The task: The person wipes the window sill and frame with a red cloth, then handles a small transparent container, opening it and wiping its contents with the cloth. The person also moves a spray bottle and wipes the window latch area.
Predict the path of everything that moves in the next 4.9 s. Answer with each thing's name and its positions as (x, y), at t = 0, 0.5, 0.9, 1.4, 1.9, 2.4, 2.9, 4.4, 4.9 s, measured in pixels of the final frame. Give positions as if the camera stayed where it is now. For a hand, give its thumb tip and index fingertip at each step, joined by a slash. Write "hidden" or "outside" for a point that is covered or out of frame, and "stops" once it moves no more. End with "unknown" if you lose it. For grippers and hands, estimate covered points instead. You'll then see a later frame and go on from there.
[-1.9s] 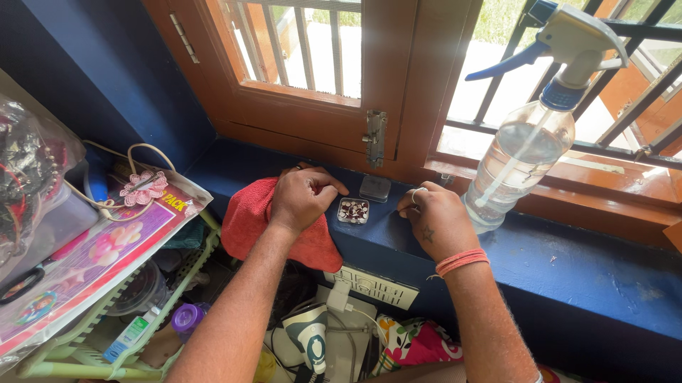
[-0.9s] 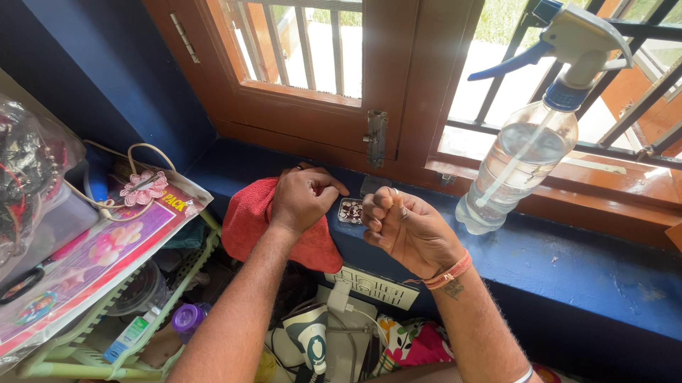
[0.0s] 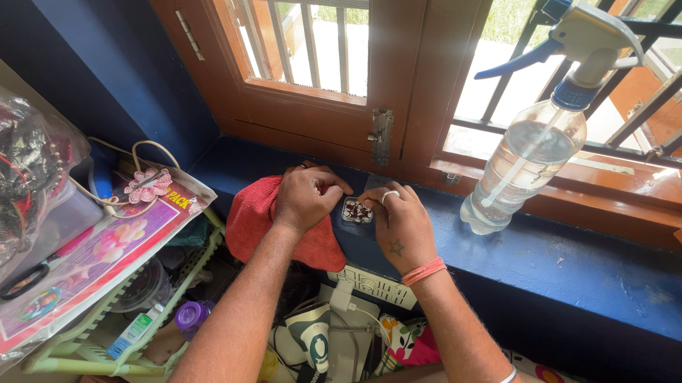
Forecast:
red cloth: (269, 221) (269, 221) (269, 221) (269, 221) (269, 221) (269, 221) (269, 221) (312, 278) (316, 278)
small clear plastic lid: (378, 184) (378, 184) (378, 184) (378, 184) (378, 184) (378, 184) (378, 189) (319, 231) (319, 238)
left hand: (336, 190)/(346, 196) (337, 189)/(346, 195) (337, 189)/(345, 194) (335, 190)/(345, 195) (336, 188)/(344, 193) (335, 189)/(344, 194) (334, 187)/(345, 188) (314, 202)/(298, 201) (316, 210)/(302, 213)
right hand: (374, 203)/(367, 199) (427, 190)/(420, 182) (425, 210)/(415, 201) (420, 211)/(414, 205) (371, 203)/(362, 199) (384, 206)/(387, 186) (384, 205)/(397, 175) (335, 242)/(322, 213) (329, 246)/(318, 229)

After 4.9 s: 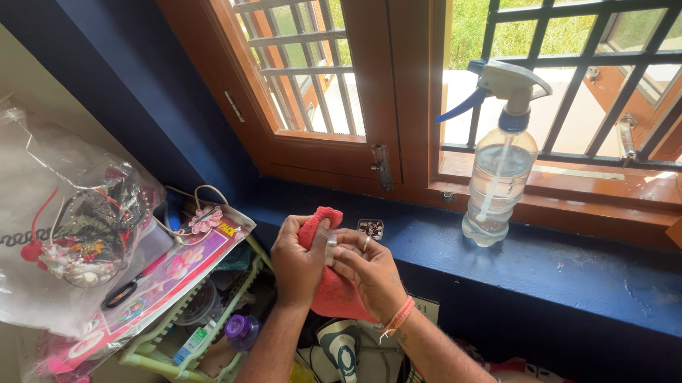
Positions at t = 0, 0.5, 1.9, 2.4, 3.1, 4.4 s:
red cloth: (332, 279) (340, 290) (334, 307) (338, 312) (343, 292) (352, 307)
small clear plastic lid: (331, 244) (335, 238) (331, 255) (352, 246) (353, 243) (332, 246)
left hand: (328, 221)/(318, 225) (311, 224)/(316, 234) (317, 236)/(317, 247) (326, 244)/(325, 259) (356, 251)/(345, 249) (304, 230)/(311, 232)
right hand: (339, 250)/(332, 238) (333, 252)/(336, 232) (334, 281)/(327, 253) (347, 262)/(355, 236) (358, 245)/(344, 217) (334, 265)/(336, 232)

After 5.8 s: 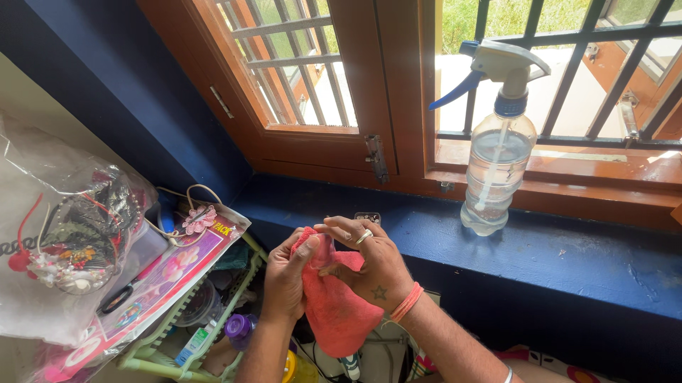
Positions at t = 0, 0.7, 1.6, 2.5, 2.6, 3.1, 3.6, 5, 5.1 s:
red cloth: (337, 301) (351, 299) (340, 313) (345, 316) (347, 316) (345, 315) (348, 316) (331, 293) (330, 296)
small clear plastic lid: (323, 249) (332, 238) (326, 239) (331, 238) (330, 238) (327, 241) (325, 243) (343, 229) (341, 227)
left hand: (312, 240)/(318, 239) (316, 243)/(328, 231) (306, 239)/(316, 248) (309, 242)/(321, 245) (309, 243)/(320, 247) (306, 228)/(324, 227) (307, 232)/(323, 230) (291, 229)/(298, 228) (288, 227)/(298, 227)
right hand: (322, 273)/(327, 219) (332, 259)/(331, 214) (313, 272)/(326, 220) (321, 267)/(334, 218) (320, 267)/(332, 218) (322, 260)/(326, 220) (321, 265)/(322, 228) (344, 242)/(357, 207) (343, 240)/(352, 214)

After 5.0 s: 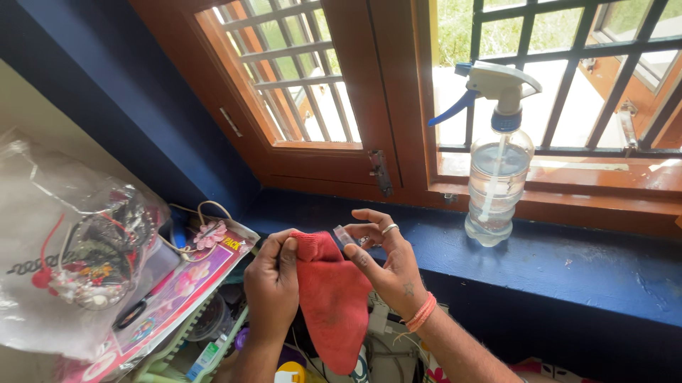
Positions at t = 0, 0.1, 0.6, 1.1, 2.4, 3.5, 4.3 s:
red cloth: (334, 300) (333, 303) (322, 345) outside outside outside outside
small clear plastic lid: (344, 237) (342, 235) (287, 274) (248, 272) (233, 327) (256, 320) (287, 344)
left hand: (293, 238)/(301, 237) (290, 236)/(301, 236) (247, 254)/(293, 248) (219, 286)/(236, 288) (250, 358)/(196, 288) (262, 376)/(228, 307) outside/(265, 323)
right hand: (345, 250)/(357, 215) (344, 248)/(352, 222) (282, 301)/(291, 267) (247, 347)/(266, 286) (278, 360)/(276, 304) (289, 345)/(268, 327) (312, 353)/(297, 331)

